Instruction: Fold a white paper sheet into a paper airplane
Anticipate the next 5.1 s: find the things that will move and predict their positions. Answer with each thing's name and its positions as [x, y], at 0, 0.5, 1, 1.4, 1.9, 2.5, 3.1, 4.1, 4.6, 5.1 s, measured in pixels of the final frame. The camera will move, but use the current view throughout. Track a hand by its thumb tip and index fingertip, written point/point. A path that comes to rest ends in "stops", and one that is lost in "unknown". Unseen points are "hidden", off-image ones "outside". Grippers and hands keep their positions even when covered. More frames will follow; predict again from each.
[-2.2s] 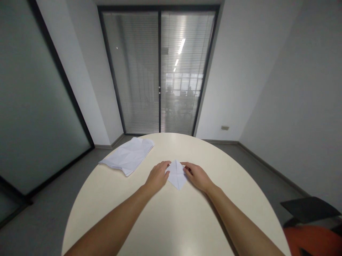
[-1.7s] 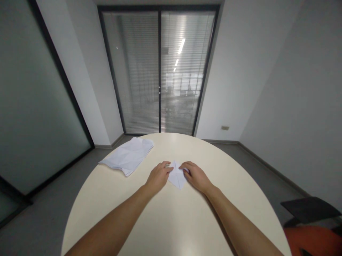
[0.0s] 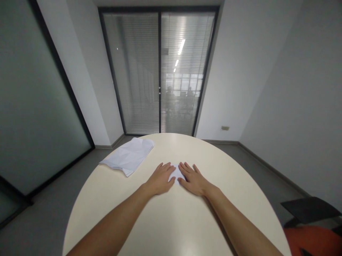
folded white paper: [176, 174] [177, 175] [178, 175] [181, 177] [180, 177] [179, 163] [179, 167] stops
left hand: [174, 178]/[177, 170] [175, 179]/[178, 171] [172, 176]/[176, 170] [173, 179]/[178, 172] [173, 172]/[177, 163] [169, 164]/[170, 163] [169, 168]/[174, 166] [172, 173]/[174, 173] [169, 168]/[171, 167] [169, 171]/[173, 165]
right hand: [178, 179]/[178, 166] [181, 176]/[179, 165] [181, 174]/[183, 163] [186, 169]/[186, 166] [182, 169]/[180, 160] [183, 165]/[187, 153] [189, 170]/[180, 167] [186, 173]/[180, 171] [185, 168]/[183, 170] [186, 168]/[182, 165]

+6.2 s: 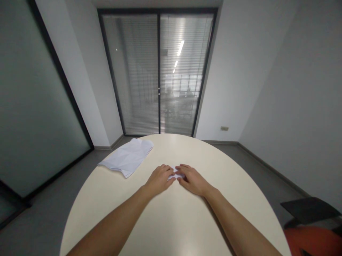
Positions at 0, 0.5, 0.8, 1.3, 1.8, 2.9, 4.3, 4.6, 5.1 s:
left hand: [175, 178]/[176, 175] [173, 177]/[177, 173] [173, 177]/[176, 170] [174, 178]/[176, 171] [174, 177]/[175, 168] [169, 172]/[176, 163] [172, 174]/[175, 173] [172, 171]/[174, 170] [169, 166]/[173, 166]
right hand: [180, 178]/[174, 173] [178, 179]/[172, 172] [177, 182]/[174, 169] [178, 178]/[173, 176] [181, 177]/[179, 172] [183, 172]/[181, 175] [182, 175]/[178, 172] [182, 171]/[179, 170] [182, 168]/[179, 165]

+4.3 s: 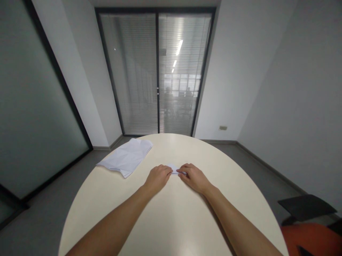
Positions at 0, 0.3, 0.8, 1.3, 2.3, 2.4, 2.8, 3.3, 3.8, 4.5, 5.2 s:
left hand: [171, 173]/[173, 172] [170, 171]/[173, 170] [167, 166]/[172, 165] [167, 167]/[170, 165] [172, 175]/[173, 175] [173, 177]/[173, 175] [173, 180]/[175, 175] [173, 181]/[176, 176] [173, 181]/[177, 170] [171, 171]/[173, 163] [171, 168]/[174, 164]
right hand: [181, 174]/[177, 172] [181, 171]/[178, 170] [181, 168]/[177, 164] [179, 170]/[174, 167] [178, 178]/[172, 171] [177, 178]/[172, 172] [177, 181]/[173, 169] [176, 183]/[174, 169] [177, 185]/[174, 166] [176, 176]/[175, 168] [179, 166]/[174, 167]

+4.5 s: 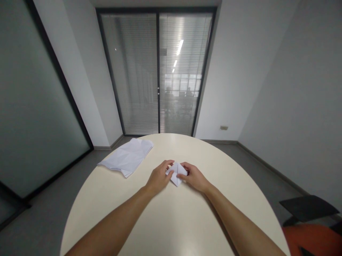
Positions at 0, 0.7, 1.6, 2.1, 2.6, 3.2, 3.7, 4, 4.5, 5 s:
folded white paper: [176, 173] [177, 171] [176, 169] [172, 162] [173, 162] [175, 167] [176, 172] [175, 173] [174, 172] [173, 170]
left hand: [171, 171]/[174, 163] [172, 168]/[175, 164] [167, 161]/[168, 162] [155, 156]/[155, 157] [167, 161]/[159, 153] [170, 165]/[162, 153] [177, 181]/[181, 176] [174, 176]/[180, 173] [172, 176]/[173, 167] [171, 174]/[172, 170]
right hand: [177, 175]/[176, 168] [180, 166]/[175, 167] [185, 161]/[181, 161] [189, 160]/[188, 158] [190, 160]/[188, 157] [180, 168]/[178, 166] [181, 172]/[178, 166] [178, 178]/[172, 170] [175, 181]/[175, 167] [178, 176]/[172, 174]

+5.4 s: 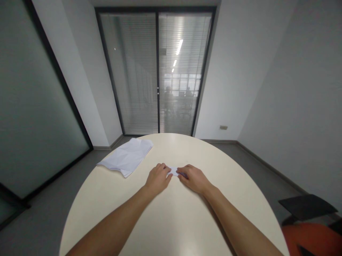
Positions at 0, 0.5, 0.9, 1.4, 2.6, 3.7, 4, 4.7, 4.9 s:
folded white paper: [174, 171] [174, 173] [174, 173] [175, 170] [175, 170] [176, 167] [175, 169] [181, 162] [186, 160]
right hand: [181, 175]/[176, 172] [181, 173]/[176, 172] [179, 174]/[174, 173] [178, 172]/[176, 167] [179, 170]/[176, 170] [184, 168]/[178, 163] [184, 173]/[178, 173] [190, 169]/[188, 163] [197, 165]/[196, 160]

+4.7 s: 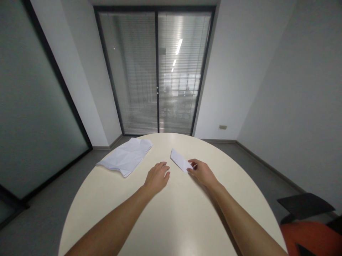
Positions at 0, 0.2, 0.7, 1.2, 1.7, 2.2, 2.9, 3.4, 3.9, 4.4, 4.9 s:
folded white paper: [181, 161] [186, 160] [188, 159] [188, 159] [208, 153] [217, 153] stops
creased white paper sheet: [126, 156] [126, 156] [126, 156] [126, 156] [126, 156] [126, 156] [124, 154] [125, 152] [141, 151] [183, 173] [180, 174]
left hand: [168, 172]/[170, 169] [168, 172]/[170, 170] [168, 172]/[170, 170] [168, 172]/[170, 171] [168, 172]/[170, 171] [168, 173]/[170, 171] [137, 162]/[135, 163] [136, 159]/[134, 162] [155, 161]/[157, 158] [176, 186]/[176, 188] [168, 177]/[168, 176]
right hand: [189, 169]/[188, 163] [197, 164]/[195, 159] [197, 167]/[198, 168] [197, 169]/[198, 170] [218, 159]/[216, 159] [227, 160]/[226, 158] [193, 166]/[190, 162] [190, 167]/[187, 165] [190, 166]/[188, 164] [178, 169]/[177, 159] [175, 176]/[174, 166]

